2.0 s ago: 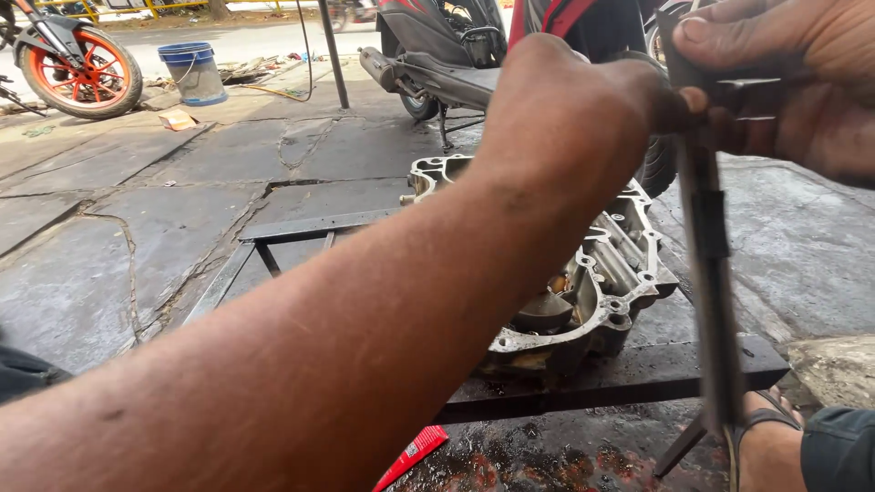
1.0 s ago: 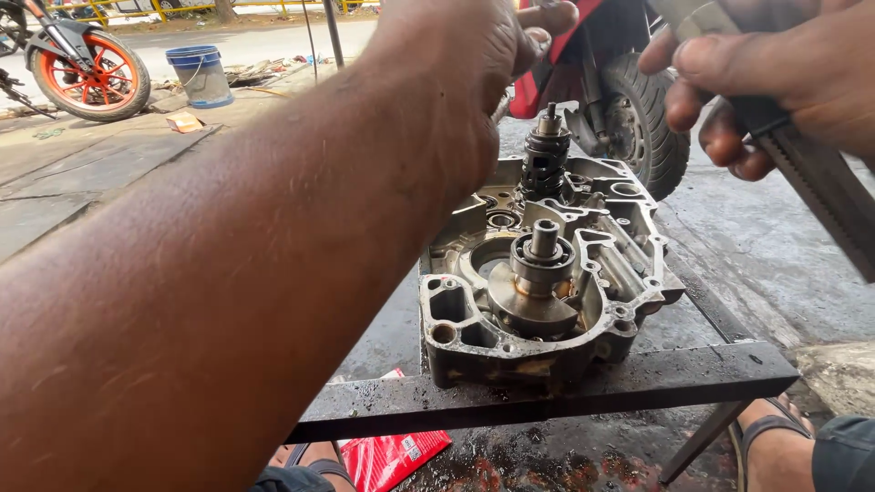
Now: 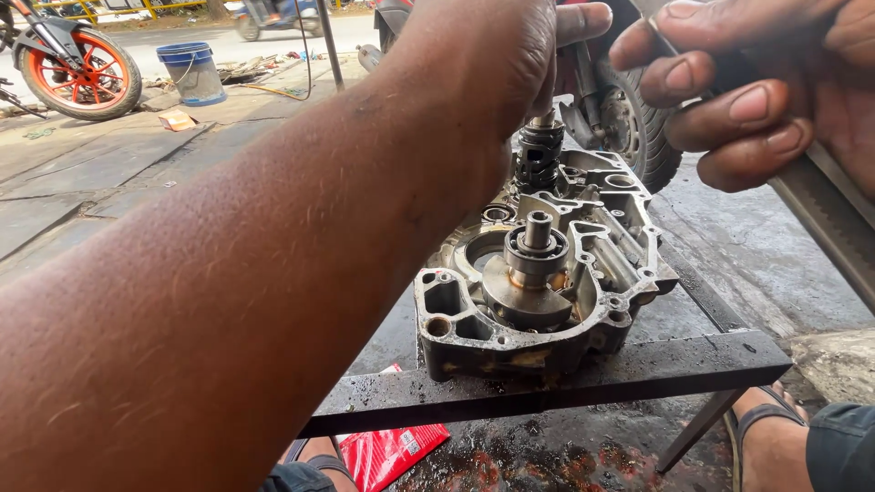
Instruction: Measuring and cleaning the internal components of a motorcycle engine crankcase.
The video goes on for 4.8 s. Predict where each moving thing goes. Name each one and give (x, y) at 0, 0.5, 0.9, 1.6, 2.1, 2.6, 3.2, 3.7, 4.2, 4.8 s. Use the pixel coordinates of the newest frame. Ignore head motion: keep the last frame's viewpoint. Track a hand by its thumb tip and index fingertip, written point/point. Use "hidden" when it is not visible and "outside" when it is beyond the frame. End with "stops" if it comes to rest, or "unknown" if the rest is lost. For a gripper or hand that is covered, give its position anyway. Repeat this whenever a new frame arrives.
long metal utility knife: (800, 178) (758, 289) (679, 364) (842, 276) (646, 289) (632, 275) (866, 254) (590, 250) (610, 267) (599, 258)
left hand: outside/(446, 34) outside outside (507, 95)/(517, 119) (578, 146)/(546, 172) (575, 217)/(558, 225) (562, 228)/(530, 219) (533, 180)/(539, 194) (508, 174)/(509, 187) (527, 170)/(518, 183)
right hand: (680, 29)/(644, 58) (750, 304)/(749, 281) (710, 391)/(720, 391) (773, 261)/(793, 276) (667, 289)/(693, 296) (660, 273)/(659, 260) (585, 256)/(589, 258) (607, 260)/(605, 264) (616, 274)/(617, 276) (627, 269)/(634, 280)

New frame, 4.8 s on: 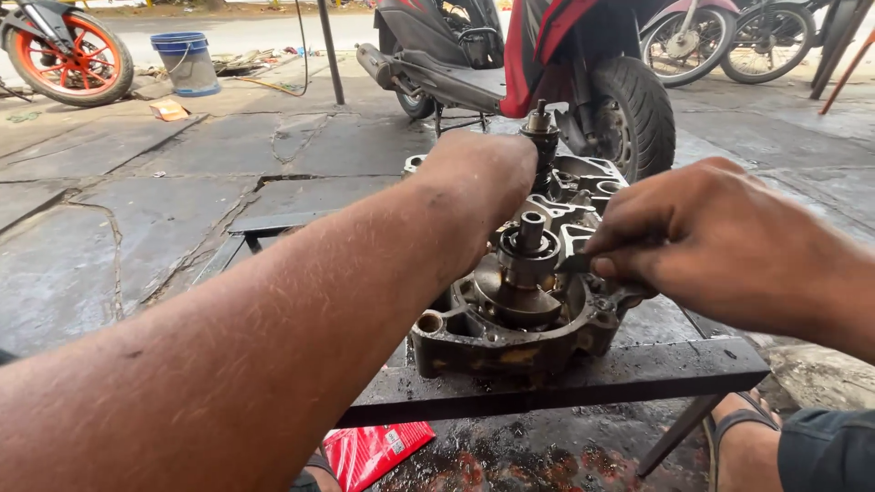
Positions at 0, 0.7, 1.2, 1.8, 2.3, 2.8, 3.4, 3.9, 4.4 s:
long metal utility knife: (581, 264) (575, 260) (597, 287) (611, 292) (587, 300) (603, 287) (578, 298) (607, 280) (598, 281)
left hand: (516, 178)/(507, 190) (528, 183)/(516, 210) (522, 174)/(515, 209) (533, 172)/(517, 199) (536, 178)/(518, 207) (531, 180)/(518, 211) (527, 187)/(522, 219) (530, 186)/(522, 218) (533, 179)/(525, 206)
right hand: (607, 274)/(613, 285) (620, 270)/(602, 264) (629, 303)/(614, 300) (628, 311)/(602, 291) (641, 325)/(627, 314) (658, 297)/(632, 282) (647, 324)/(614, 302) (636, 293)/(620, 288) (635, 330)/(605, 293)

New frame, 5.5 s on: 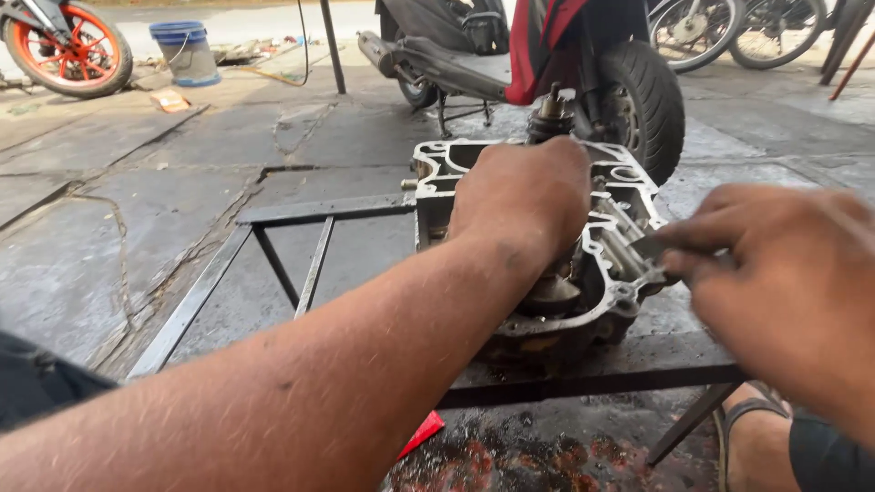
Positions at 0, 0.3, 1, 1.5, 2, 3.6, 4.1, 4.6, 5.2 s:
long metal utility knife: (652, 247) (639, 273) (670, 267) (648, 274) (625, 276) (628, 293) (629, 281) (617, 274) (629, 308)
steel balancer shaft with bearing: (554, 287) (554, 287) (554, 287) (554, 287) (554, 287) (538, 271) (532, 273) (521, 262) (539, 272)
left hand: (555, 158)/(533, 190) (556, 154)/(542, 185) (555, 156)/(533, 183) (545, 164)/(535, 193) (554, 167)/(543, 197) (585, 282)/(554, 239) (513, 299)/(500, 258) (566, 308)/(569, 254) (596, 311)/(583, 228)
right hand: (683, 260)/(675, 250) (679, 265)/(656, 251) (697, 277)/(678, 265) (690, 276)/(673, 263) (669, 287)/(630, 275) (653, 302)/(632, 289) (638, 295)/(620, 287) (658, 297)/(626, 290) (631, 314)/(620, 310)

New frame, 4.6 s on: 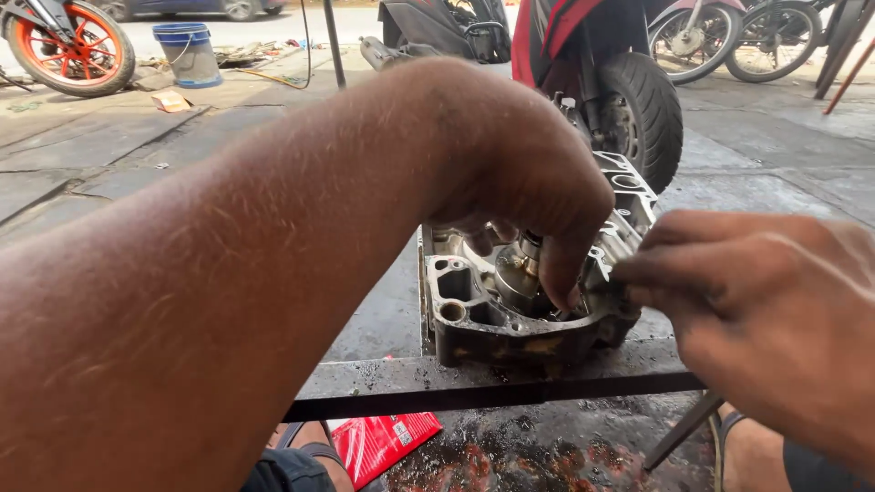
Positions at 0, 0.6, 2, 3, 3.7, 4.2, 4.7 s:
long metal utility knife: (618, 283) (630, 316) (807, 30) (839, 421) (705, 304) (636, 291) (627, 284)
steel balancer shaft with bearing: (526, 267) (544, 277) (569, 278) stops
left hand: (568, 313)/(572, 261) (597, 317)/(585, 237) (553, 76)/(569, 96) (402, 346)/(426, 269) (546, 202)/(553, 194) (557, 243)/(569, 238) (589, 254)/(594, 252)
right hand: (657, 306)/(627, 298) (631, 321)/(620, 318) (791, 77)/(774, 81) (797, 352)/(775, 362) (699, 300)/(742, 344) (654, 300)/(694, 351) (657, 294)/(697, 344)

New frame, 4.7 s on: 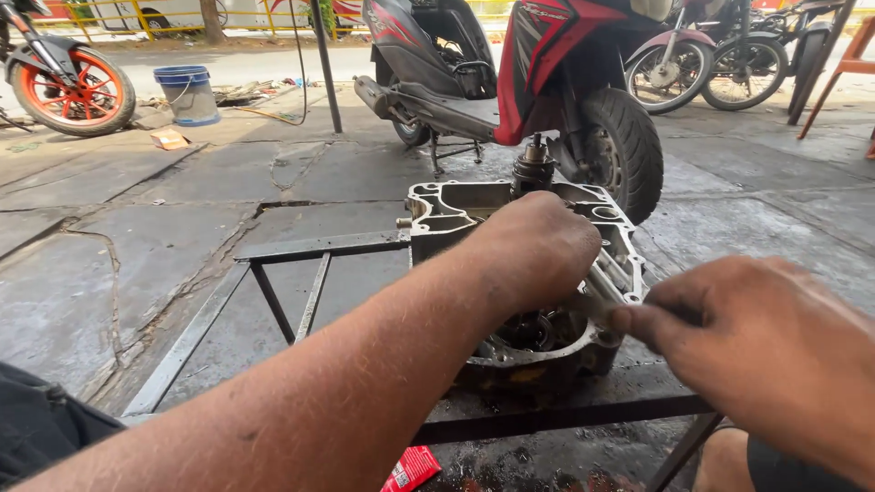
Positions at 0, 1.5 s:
long metal utility knife: (599, 312) (634, 321)
right hand: (626, 320)/(667, 368) (660, 337)/(670, 335)

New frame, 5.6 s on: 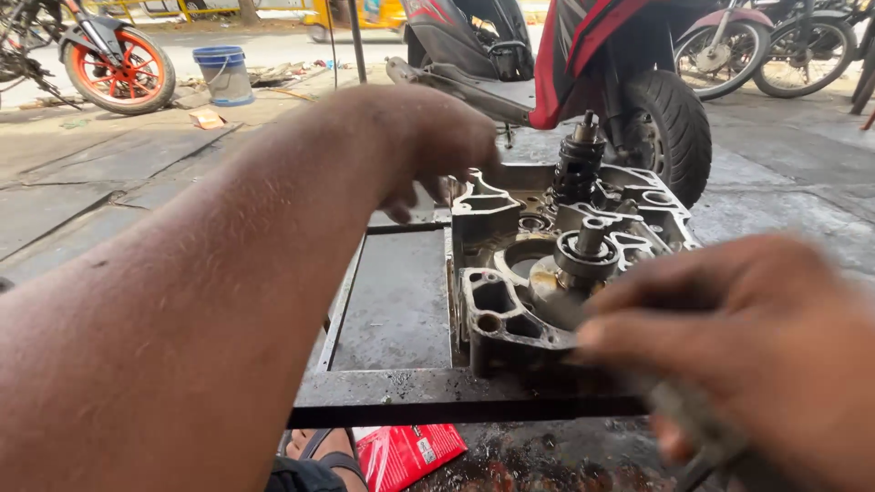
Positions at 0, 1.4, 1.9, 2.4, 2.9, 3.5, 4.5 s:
long metal utility knife: (663, 396) (754, 345) (774, 205) outside (808, 272) (796, 280) (677, 238)
aluminium engine crankcase half: (567, 260) (505, 271) (483, 274) (497, 269) stops
left hand: (507, 172)/(495, 179) (394, 211)/(369, 205) (338, 261)/(314, 267) (730, 194)/(699, 224) (673, 237)/(656, 252) (625, 197)/(594, 197) (611, 235)/(583, 210)
right hand: (579, 324)/(586, 318) (634, 202)/(663, 227) (632, 108)/(653, 180) (764, 264)/(843, 352) (733, 248)/(734, 250) (685, 243)/(670, 225) (692, 231)/(686, 228)

